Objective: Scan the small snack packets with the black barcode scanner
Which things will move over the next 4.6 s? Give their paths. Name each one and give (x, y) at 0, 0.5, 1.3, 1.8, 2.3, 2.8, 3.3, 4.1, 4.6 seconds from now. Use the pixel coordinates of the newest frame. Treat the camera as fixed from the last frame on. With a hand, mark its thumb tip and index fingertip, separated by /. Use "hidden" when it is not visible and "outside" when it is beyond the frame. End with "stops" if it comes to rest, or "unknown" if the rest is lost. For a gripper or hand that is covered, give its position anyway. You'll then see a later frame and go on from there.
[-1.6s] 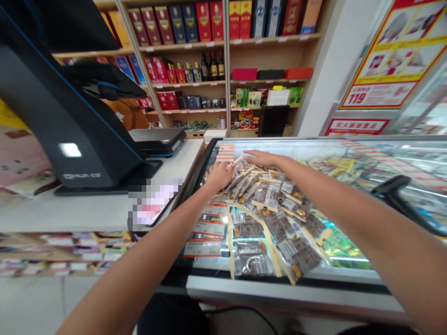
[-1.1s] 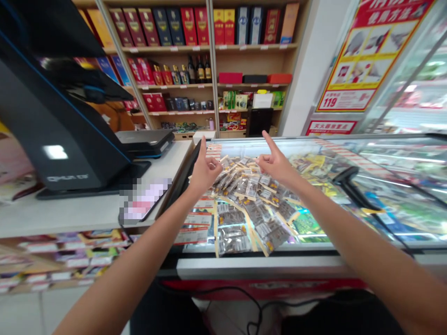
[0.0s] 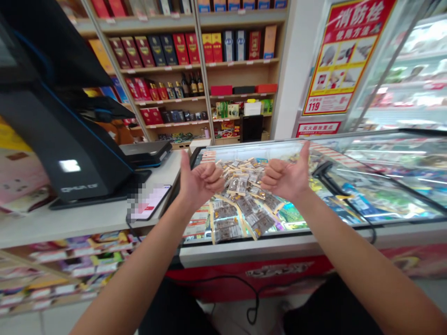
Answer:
black barcode scanner: (326, 178) (316, 173) (294, 162) (208, 153) (227, 168) (226, 173) (227, 174) (223, 170) (222, 170)
small clear snack packet with yellow edges: hidden hidden hidden hidden (260, 174) (255, 164) (256, 163) (313, 159) hidden
left hand: (191, 149)/(203, 178) (199, 166)/(207, 194) (253, 194)/(251, 193) (209, 145)/(214, 151) (227, 165)/(229, 176) (226, 166)/(232, 178) (226, 166)/(234, 178) (227, 163)/(232, 172) (223, 161)/(229, 171)
right hand: (301, 143)/(282, 169) (328, 144)/(308, 171) (300, 184)/(302, 181) (268, 165)/(270, 157) (256, 178)/(262, 169) (252, 172)/(256, 156) (252, 171)/(256, 156) (314, 155)/(320, 158) (262, 167)/(266, 168)

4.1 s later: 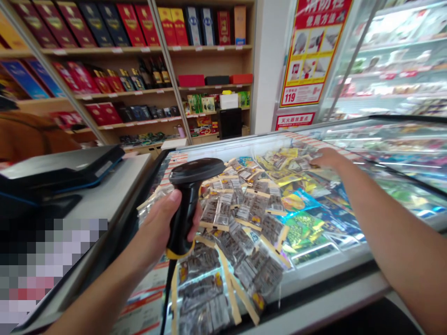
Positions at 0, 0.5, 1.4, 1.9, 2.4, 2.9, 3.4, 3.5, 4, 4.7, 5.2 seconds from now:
black barcode scanner: (189, 195) (184, 196) (174, 198) (173, 198) (175, 199) (179, 200) (199, 210) (202, 211) (199, 210) (195, 207) (194, 206)
small clear snack packet with yellow edges: (264, 185) (254, 183) hidden hidden (301, 149) hidden hidden hidden hidden hidden hidden
small clear snack packet with yellow edges: hidden hidden hidden hidden (251, 176) (251, 176) (249, 168) (241, 170) (234, 175) (245, 166) (297, 149)
left hand: (188, 189)/(203, 199) (178, 186)/(198, 198) (162, 182)/(195, 212) (162, 182)/(194, 196) (167, 183)/(195, 203) (176, 185)/(199, 206) (197, 203)/(210, 226) (200, 206)/(211, 227) (197, 204)/(209, 219) (191, 196)/(208, 222) (192, 195)/(206, 216)
right hand: (309, 152)/(318, 155) (249, 173)/(254, 173) (245, 166)/(260, 168) (241, 171)/(259, 172) (306, 145)/(311, 143) (276, 157)/(279, 157) (252, 168)/(256, 157) (251, 169)/(252, 156) (250, 171)/(247, 159) (258, 164)/(257, 146) (289, 164)/(291, 152)

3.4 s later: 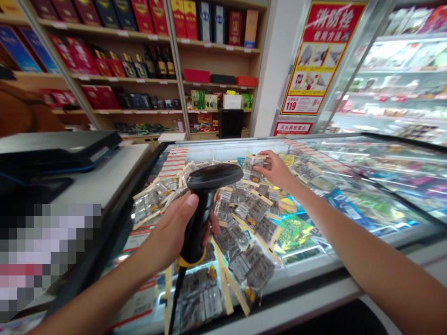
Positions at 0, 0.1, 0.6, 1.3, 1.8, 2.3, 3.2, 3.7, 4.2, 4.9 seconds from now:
black barcode scanner: (204, 202) (207, 203) (204, 202) (199, 199) (199, 198) (200, 200) (204, 201) (202, 200) (212, 208) (219, 214)
small clear snack packet with yellow edges: (256, 167) (252, 166) (249, 170) (257, 163) (298, 155) hidden hidden hidden hidden hidden
small clear snack packet with yellow edges: hidden hidden hidden hidden (261, 189) (251, 177) hidden hidden hidden hidden
small clear snack packet with yellow edges: hidden hidden hidden hidden hidden hidden (271, 196) (271, 196) (264, 177) (270, 165)
left hand: (204, 194)/(212, 219) (207, 198)/(213, 220) (204, 196)/(212, 212) (198, 188)/(210, 215) (200, 187)/(208, 209) (198, 187)/(206, 211) (202, 189)/(208, 211) (203, 189)/(206, 211) (214, 200)/(212, 223) (221, 209)/(218, 232)
right hand: (252, 169)/(256, 159) (251, 169)/(253, 157) (251, 171)/(249, 160) (259, 166)/(260, 149) (286, 169)/(289, 158) (253, 183)/(257, 174) unknown

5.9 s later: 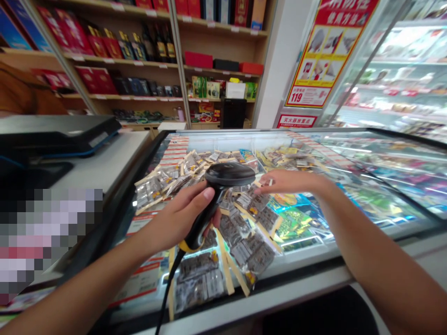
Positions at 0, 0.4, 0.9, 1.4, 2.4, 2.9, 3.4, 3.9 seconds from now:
black barcode scanner: (217, 195) (217, 195) (217, 195) (215, 194) (214, 194) (212, 194) (209, 187) (216, 194)
small clear snack packet with yellow edges: (258, 198) (258, 177) (262, 177) (267, 168) hidden hidden hidden hidden
small clear snack packet with yellow edges: hidden hidden hidden hidden hidden (249, 168) (252, 164) (258, 160)
left hand: (220, 188)/(216, 210) (219, 187)/(215, 214) (219, 186)/(215, 215) (216, 184)/(214, 208) (214, 183)/(217, 201) (214, 184)/(218, 198) (206, 175)/(219, 200) (213, 183)/(215, 210)
right hand: (257, 192)/(262, 192) (253, 187)/(247, 169) (253, 187)/(246, 168) (268, 164)/(272, 151) unknown

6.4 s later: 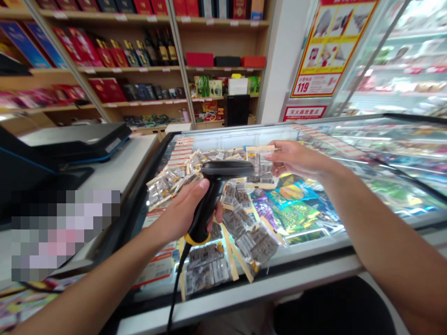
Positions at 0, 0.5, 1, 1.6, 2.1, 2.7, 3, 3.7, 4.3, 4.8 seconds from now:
black barcode scanner: (214, 190) (221, 197) (220, 195) (216, 191) (212, 186) (215, 187) (213, 186) (206, 182) (202, 180) (200, 179)
small clear snack packet with yellow edges: (262, 166) (263, 156) (307, 148) hidden hidden hidden hidden hidden hidden hidden
small clear snack packet with yellow edges: hidden hidden hidden (252, 162) (246, 152) (259, 169) (257, 170) (258, 168) (288, 158) hidden
left hand: (214, 178)/(219, 208) (220, 188)/(220, 212) (219, 184)/(222, 209) (217, 181)/(216, 202) (208, 174)/(219, 200) (209, 176)/(222, 198) (212, 173)/(220, 199) (205, 167)/(216, 194) (199, 161)/(213, 189) (198, 162)/(211, 189)
right hand: (261, 160)/(265, 158) (259, 150)/(270, 149) (311, 139)/(317, 140) (243, 172)/(247, 166) (245, 163)/(251, 156) (252, 151)/(253, 153) (252, 151)/(252, 154) (254, 148)/(255, 151) (286, 147)/(285, 142) (240, 189)/(243, 181)

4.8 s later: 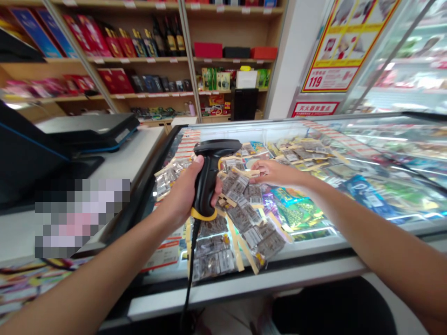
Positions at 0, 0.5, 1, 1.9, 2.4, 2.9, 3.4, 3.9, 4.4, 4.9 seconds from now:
black barcode scanner: (210, 170) (226, 185) (228, 187) (212, 171) (227, 187) (230, 191) (229, 187) (227, 185) (227, 184) (213, 173)
small clear snack packet with yellow edges: (252, 188) (274, 154) (280, 151) hidden hidden hidden hidden hidden hidden hidden
small clear snack packet with yellow edges: hidden (244, 191) (244, 191) (244, 191) (269, 162) (271, 161) (274, 159) (318, 137) hidden hidden
left hand: (208, 153)/(219, 181) (226, 170)/(228, 209) (226, 172)/(231, 204) (212, 156)/(220, 185) (226, 173)/(225, 212) (232, 176)/(230, 219) (229, 174)/(227, 211) (228, 174)/(228, 204) (230, 173)/(226, 200) (216, 158)/(219, 187)
right hand: (247, 183)/(250, 175) (265, 144)/(271, 142) (276, 141)/(284, 135) (239, 183)/(245, 181) (260, 148)/(260, 146) (263, 147)/(263, 143) (266, 143)/(266, 140) (314, 134)/(314, 128) (274, 161)/(276, 154) (249, 162)/(246, 154)

